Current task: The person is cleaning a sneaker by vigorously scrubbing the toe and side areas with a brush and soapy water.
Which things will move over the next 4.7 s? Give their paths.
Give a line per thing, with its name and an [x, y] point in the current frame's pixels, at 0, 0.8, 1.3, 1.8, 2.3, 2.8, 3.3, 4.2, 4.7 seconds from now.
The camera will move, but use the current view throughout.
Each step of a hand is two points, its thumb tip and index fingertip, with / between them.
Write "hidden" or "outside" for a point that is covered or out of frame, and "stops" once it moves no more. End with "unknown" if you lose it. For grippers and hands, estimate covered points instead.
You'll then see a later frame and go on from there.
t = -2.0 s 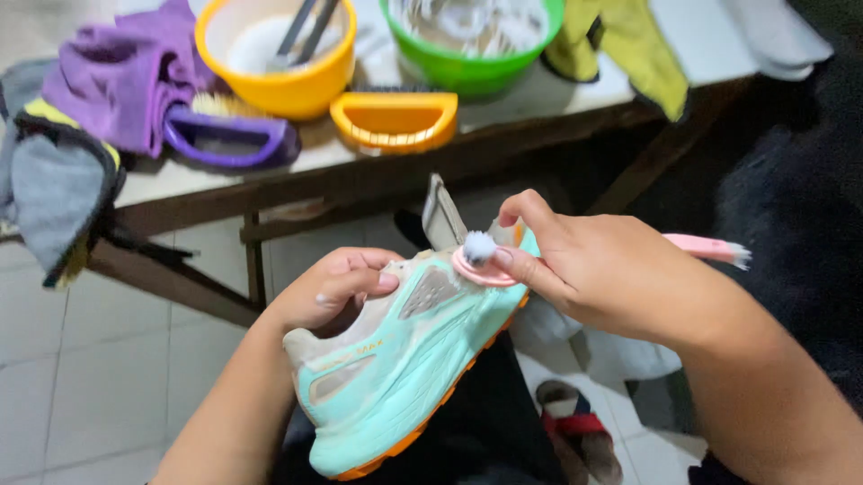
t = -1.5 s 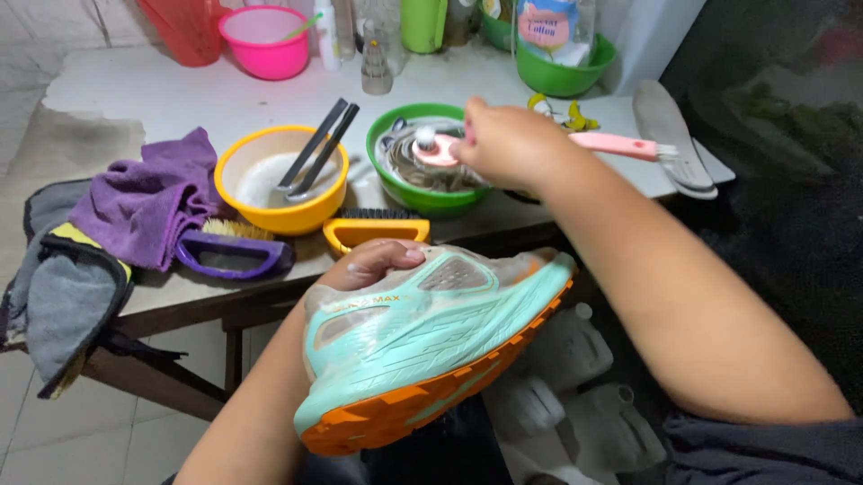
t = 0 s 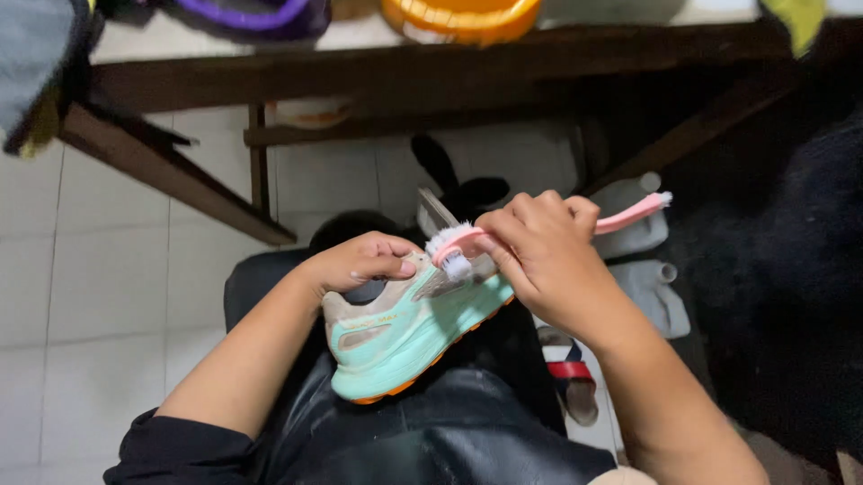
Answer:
mint green and beige sneaker: [415, 321] [403, 360] [398, 387] [395, 408] [401, 398] [399, 397] [395, 405] [396, 408] [400, 396]
pink long-handled brush: [467, 240] [459, 295] [423, 339] [415, 361] [443, 328] [440, 331] [415, 362] [412, 362] [445, 325]
left hand: [415, 271]/[432, 272] [398, 310]/[422, 303] [392, 330]/[413, 327] [391, 341]/[410, 337] [392, 343]/[412, 338] [390, 343]/[408, 337] [392, 345]/[412, 340] [380, 323]/[402, 339] [394, 333]/[390, 356]
right hand: [484, 242]/[475, 240] [455, 291]/[466, 284] [423, 331]/[434, 318] [413, 359]/[424, 344] [439, 322]/[452, 312] [432, 322]/[450, 316] [408, 361]/[422, 347] [408, 357]/[425, 346] [437, 319]/[457, 311]

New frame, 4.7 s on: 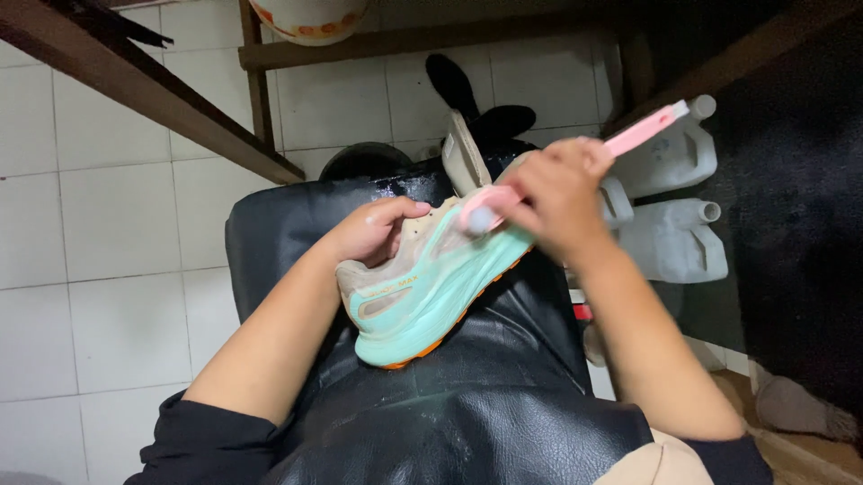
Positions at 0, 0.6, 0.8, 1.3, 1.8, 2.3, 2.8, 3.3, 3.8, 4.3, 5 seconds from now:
pink long-handled brush: [494, 203] [492, 198] [467, 227] [466, 219] [475, 207] [443, 234] [495, 202] [453, 245] [494, 200] [458, 242] [486, 204]
right hand: [486, 195]/[509, 188] [484, 189]/[509, 179] [459, 215]/[487, 205] [462, 210]/[488, 203] [475, 191]/[488, 188] [437, 226]/[461, 217] [483, 195]/[505, 187] [444, 244]/[464, 226] [483, 197]/[511, 186] [449, 239]/[477, 225] [481, 194]/[501, 188]

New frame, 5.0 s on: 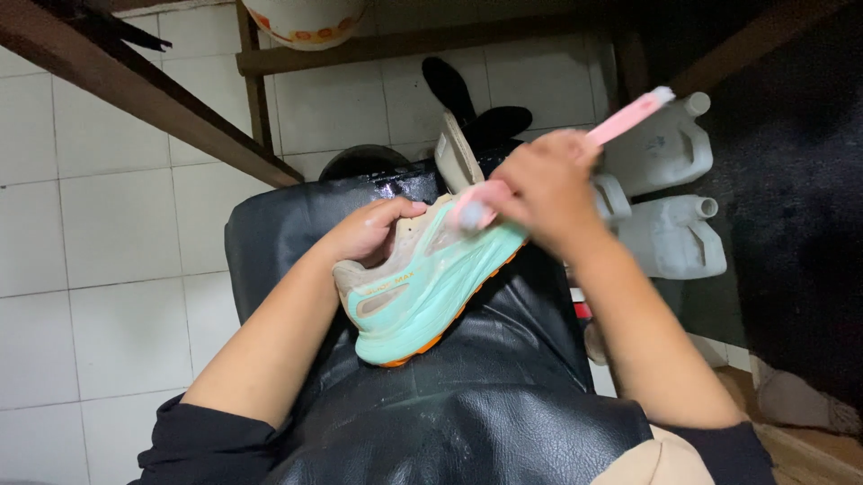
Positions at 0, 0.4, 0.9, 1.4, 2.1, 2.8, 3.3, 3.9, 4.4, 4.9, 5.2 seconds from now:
pink long-handled brush: [484, 201] [488, 198] [452, 241] [473, 215] [449, 242] [459, 239] [457, 225] [494, 198] [506, 235] [483, 242] [488, 245]
left hand: [434, 203]/[425, 226] [436, 205]/[427, 229] [432, 206]/[424, 229] [432, 208]/[424, 231] [428, 208]/[424, 226] [428, 210]/[426, 229] [429, 210]/[424, 230] [428, 208]/[423, 231] [432, 223]/[447, 225] [425, 224]/[441, 222] [425, 226]/[444, 226]
right hand: [479, 191]/[499, 185] [478, 191]/[507, 181] [443, 240]/[466, 220] [462, 208]/[499, 198] [441, 235]/[471, 221] [446, 238]/[479, 220] [448, 212]/[485, 203] [489, 191]/[522, 182] [516, 250]/[528, 224] [511, 266]/[493, 264] [525, 270]/[502, 269]

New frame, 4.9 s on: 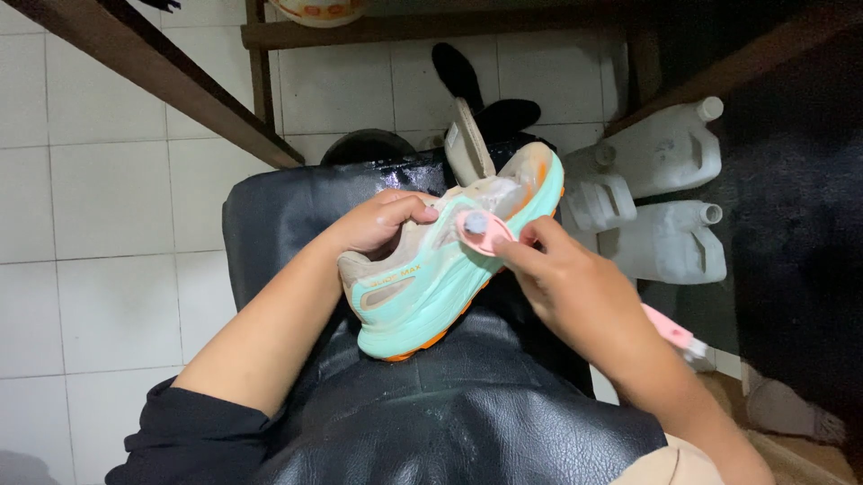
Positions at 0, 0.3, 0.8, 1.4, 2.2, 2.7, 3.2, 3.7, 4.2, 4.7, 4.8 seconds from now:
pink long-handled brush: [494, 237] [498, 240] [472, 218] [476, 223] [469, 212] [503, 233] [469, 215] [483, 229] [479, 233] [465, 219] [471, 222]
left hand: [434, 214]/[450, 214] [433, 216]/[453, 218] [433, 211]/[459, 210] [430, 213]/[456, 216] [424, 209]/[444, 215] [421, 203]/[443, 233] [426, 198]/[432, 217] [436, 202]/[440, 228] [429, 201]/[432, 227] stops
right hand: [521, 263]/[503, 259] [535, 268]/[512, 266] [502, 249]/[478, 241] [509, 249]/[493, 246] [497, 243]/[473, 237] [537, 268]/[506, 245] [502, 250]/[471, 240] [511, 254]/[492, 248] [509, 261]/[484, 252] [500, 251]/[467, 239] [498, 254]/[465, 242]

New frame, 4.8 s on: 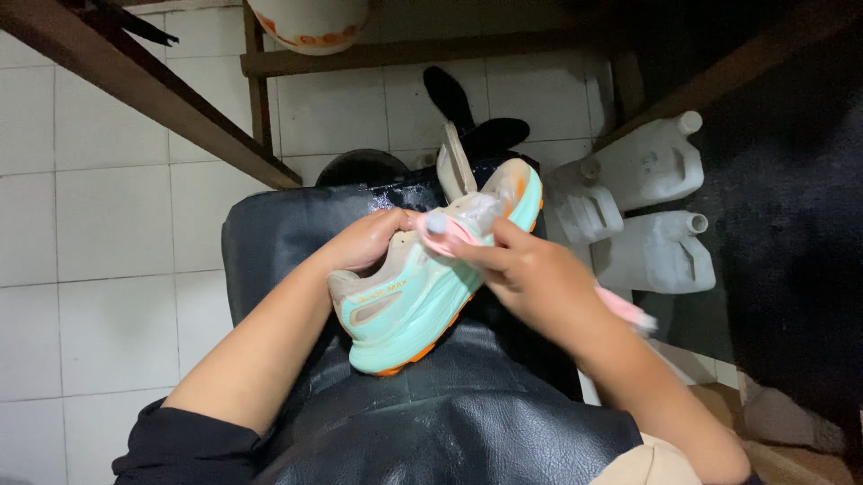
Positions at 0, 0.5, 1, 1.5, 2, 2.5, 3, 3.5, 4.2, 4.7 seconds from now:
pink long-handled brush: [454, 236] [461, 237] [481, 253] [449, 242] [472, 258] [424, 243] [461, 256] [424, 255] [469, 221] [493, 209]
right hand: [481, 266]/[449, 255] [496, 268]/[463, 257] [504, 269]/[471, 261] [487, 270]/[451, 257] [511, 281]/[476, 276] [468, 270]/[425, 254] [506, 278]/[467, 269] [475, 284]/[423, 269] [498, 258]/[462, 246] [500, 169]/[528, 190]

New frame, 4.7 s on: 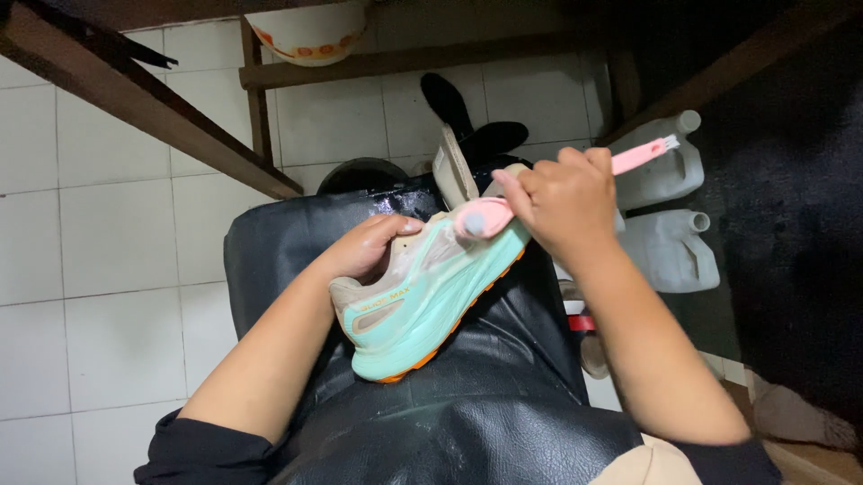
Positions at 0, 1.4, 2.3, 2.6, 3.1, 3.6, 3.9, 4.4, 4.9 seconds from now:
mint green and beige sneaker: [430, 290] [420, 307] [420, 307] [426, 297] [430, 293] [419, 307] [422, 306] [432, 290] [420, 308]
pink long-handled brush: [492, 216] [445, 262] [445, 258] [450, 247] [466, 229] [444, 258] [442, 258] [477, 219] [442, 265]
right hand: [498, 176]/[526, 196] [456, 202]/[479, 226] [460, 196]/[482, 221] [469, 186]/[488, 212] [476, 172]/[497, 193] [459, 197]/[482, 221] [459, 198]/[479, 219] [499, 161]/[518, 190] [462, 203]/[479, 229]

